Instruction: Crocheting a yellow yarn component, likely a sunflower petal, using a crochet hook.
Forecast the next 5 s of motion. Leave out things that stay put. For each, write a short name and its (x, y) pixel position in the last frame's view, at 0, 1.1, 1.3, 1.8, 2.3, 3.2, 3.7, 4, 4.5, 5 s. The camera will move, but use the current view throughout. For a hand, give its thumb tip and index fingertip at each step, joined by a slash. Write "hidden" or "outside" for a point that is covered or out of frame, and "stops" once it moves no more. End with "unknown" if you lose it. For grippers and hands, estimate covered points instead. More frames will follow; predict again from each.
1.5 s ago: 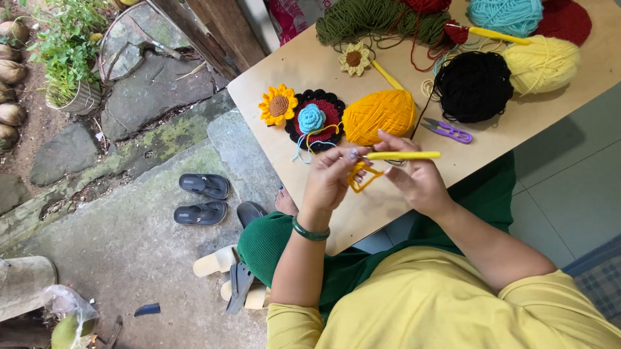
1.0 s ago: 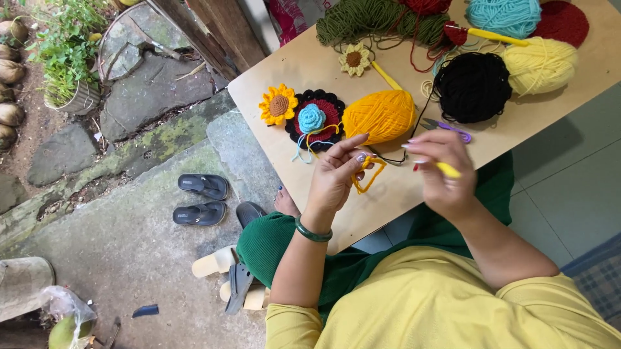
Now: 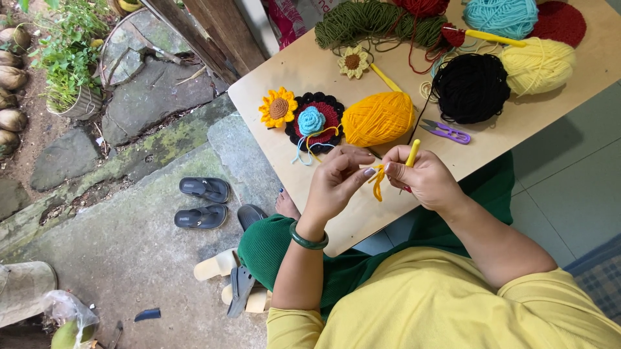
yellow-handled crochet hook: (410, 161) (414, 162) (437, 159) (434, 194) (430, 194) (426, 194) (421, 196) (422, 193) (436, 165) (559, 103)
golden yellow crochet chain: (377, 180) (378, 179) (379, 177) (375, 180) (376, 182) (375, 181) (378, 180) (377, 182) (390, 168) (505, 118)
left hand: (375, 171)/(373, 158) (384, 171)/(384, 155) (374, 170)/(373, 152) (366, 165)/(368, 154) (368, 170)/(369, 160) (371, 169)/(372, 157) (371, 170)/(374, 158) (374, 170)/(377, 159) (375, 168)/(379, 161) (329, 175)/(330, 187)
right hand: (384, 163)/(381, 171) (387, 162)/(381, 169) (414, 149)/(399, 146) (430, 195)/(400, 182) (423, 203)/(394, 182) (408, 192)/(395, 179) (396, 193)/(390, 182) (399, 187)/(399, 176) (415, 159)/(407, 157) (550, 94)/(550, 90)

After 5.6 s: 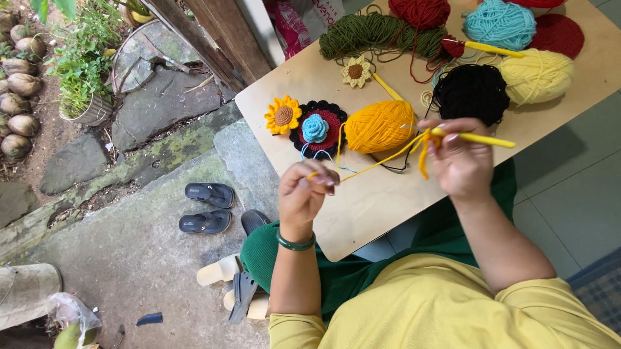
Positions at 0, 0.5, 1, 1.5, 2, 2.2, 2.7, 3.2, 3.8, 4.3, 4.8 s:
yellow-handled crochet hook: (466, 137) (416, 151) (407, 154) (411, 164) (413, 166) (417, 179) (422, 165) (429, 164) (422, 157) (422, 159) (429, 169)
golden yellow crochet chain: (427, 148) (382, 169) (369, 181) (367, 181) (369, 182) (371, 185) (376, 188) (381, 194) (382, 196) (383, 185) (382, 186)
left hand: (307, 179)/(317, 182) (358, 173)/(365, 156) (363, 176)/(369, 160) (346, 166)/(362, 158) (354, 168)/(360, 156) (360, 170)/(367, 165) (368, 169)/(375, 170) (367, 181)/(370, 188) (354, 180)/(366, 177) (381, 180)/(373, 173) (376, 189)/(373, 191)
right hand: (450, 133)/(447, 129) (403, 156)/(394, 157) (400, 156)/(392, 159) (402, 164)/(396, 165) (405, 171)/(404, 172) (404, 177)/(398, 185) (418, 173)/(412, 176) (426, 172)/(414, 172) (426, 154)/(413, 153) (419, 158)/(411, 155) (421, 174)/(413, 169)

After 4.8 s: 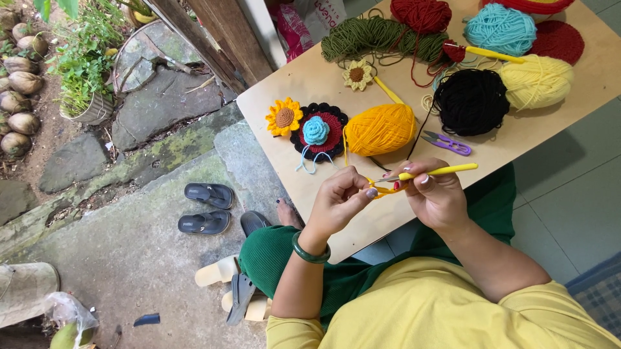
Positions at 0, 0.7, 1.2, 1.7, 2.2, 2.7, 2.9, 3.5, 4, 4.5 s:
yellow-handled crochet hook: (429, 173) (433, 183) (431, 177) (414, 165) (415, 163) (411, 165) (417, 164) (425, 173) (423, 189) (425, 182)
golden yellow crochet chain: (381, 189) (370, 208) (378, 199) (384, 187) (387, 192) (391, 197) (393, 193) (384, 183) (387, 191) (384, 194)
left hand: (376, 191)/(373, 193) (369, 198)/(367, 205) (374, 191)/(373, 194) (385, 184)/(382, 177) (361, 187)/(355, 175) (362, 178)/(362, 181) (364, 178)/(367, 175) (371, 176)/(379, 170) (384, 181)/(381, 164) (381, 187)/(378, 169)
right hand: (421, 177)/(412, 172) (418, 185)/(406, 189) (420, 180)/(410, 178) (410, 166)/(397, 160) (413, 162)/(400, 163) (404, 167)/(391, 167) (403, 169)/(390, 167) (419, 174)/(405, 169) (408, 189)/(395, 184) (418, 183)/(408, 185)

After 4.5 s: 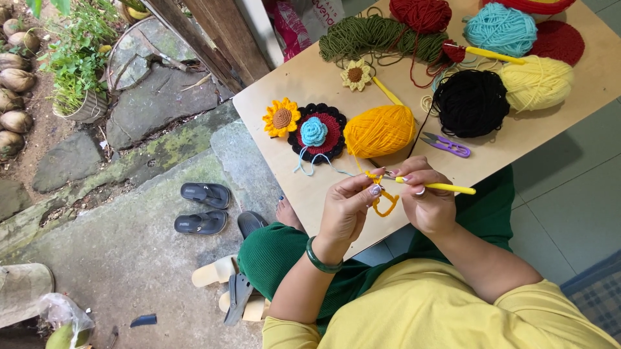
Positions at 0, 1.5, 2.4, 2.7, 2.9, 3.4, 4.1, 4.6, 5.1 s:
yellow-handled crochet hook: (425, 185) (425, 168) (417, 152) (414, 164) (417, 162) (420, 163) (423, 168) (417, 167) (421, 171)
golden yellow crochet chain: (383, 197) (380, 195) (383, 176) (387, 186) (390, 184) (389, 184) (386, 178) (382, 180) (381, 185)
left hand: (380, 190)/(377, 172) (381, 190)/(378, 176) (366, 184)/(352, 173) (372, 184)/(352, 166) (369, 181)/(356, 171) (356, 171)/(369, 162) (378, 182)/(378, 165) (382, 187)/(375, 164) (373, 186)/(379, 177)
right hand: (418, 186)/(407, 188) (417, 171)/(409, 171) (416, 154)/(404, 148) (405, 166)/(394, 162) (410, 163)/(400, 162) (414, 164)/(402, 163) (419, 167)/(404, 164) (413, 169)/(402, 168) (412, 172)/(399, 173)

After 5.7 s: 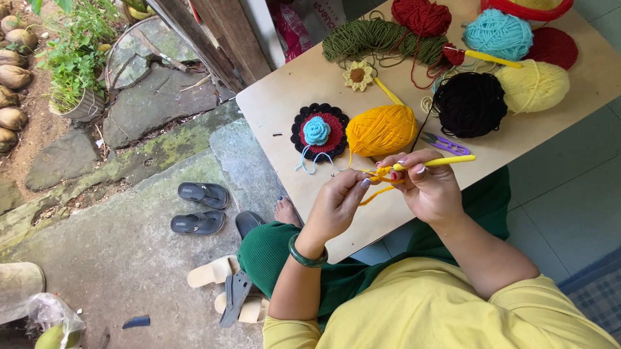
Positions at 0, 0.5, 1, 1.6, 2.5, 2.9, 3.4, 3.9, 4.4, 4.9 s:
yellow-handled crochet hook: (423, 164) (424, 164) (428, 163) (430, 164) (432, 167) (431, 173) (425, 181) (425, 184) (429, 178) (436, 161)
right hand: (419, 167)/(408, 167) (419, 167)/(408, 168) (425, 164)/(413, 165) (432, 167)/(415, 170) (424, 173)/(410, 177) (413, 179)/(400, 183) (400, 180)/(391, 177) (400, 184)/(391, 179) (410, 177)/(400, 177) (429, 161)/(414, 167)

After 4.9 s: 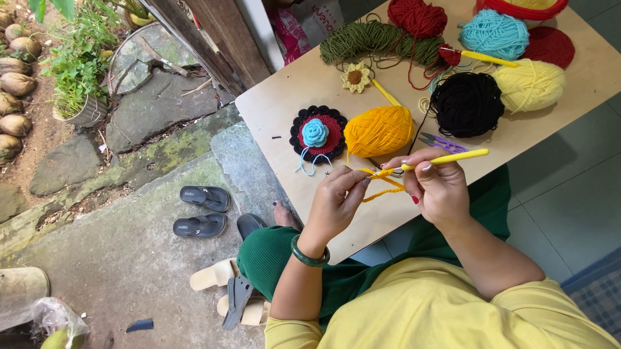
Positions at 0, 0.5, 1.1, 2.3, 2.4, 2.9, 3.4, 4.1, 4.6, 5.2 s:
yellow-handled crochet hook: (433, 162) (431, 163) (437, 172) (429, 182) (427, 185) (433, 175) (428, 182) (426, 184) (429, 178) (433, 173)
left hand: (366, 178)/(371, 176) (367, 185)/(374, 192) (369, 181)/(372, 186) (371, 180)/(374, 181) (370, 180)/(374, 179) (366, 180)/(371, 183) (364, 180)/(367, 183) (362, 179)/(367, 182) (367, 179)/(370, 181) (363, 180)/(366, 182)
right hand: (426, 162)/(412, 168) (430, 163)/(414, 167) (423, 175)/(409, 176) (412, 182)/(400, 183) (404, 184)/(394, 183) (418, 177)/(405, 181) (407, 184)/(398, 184) (404, 183)/(393, 182) (406, 176)/(396, 179) (418, 177)/(403, 181)

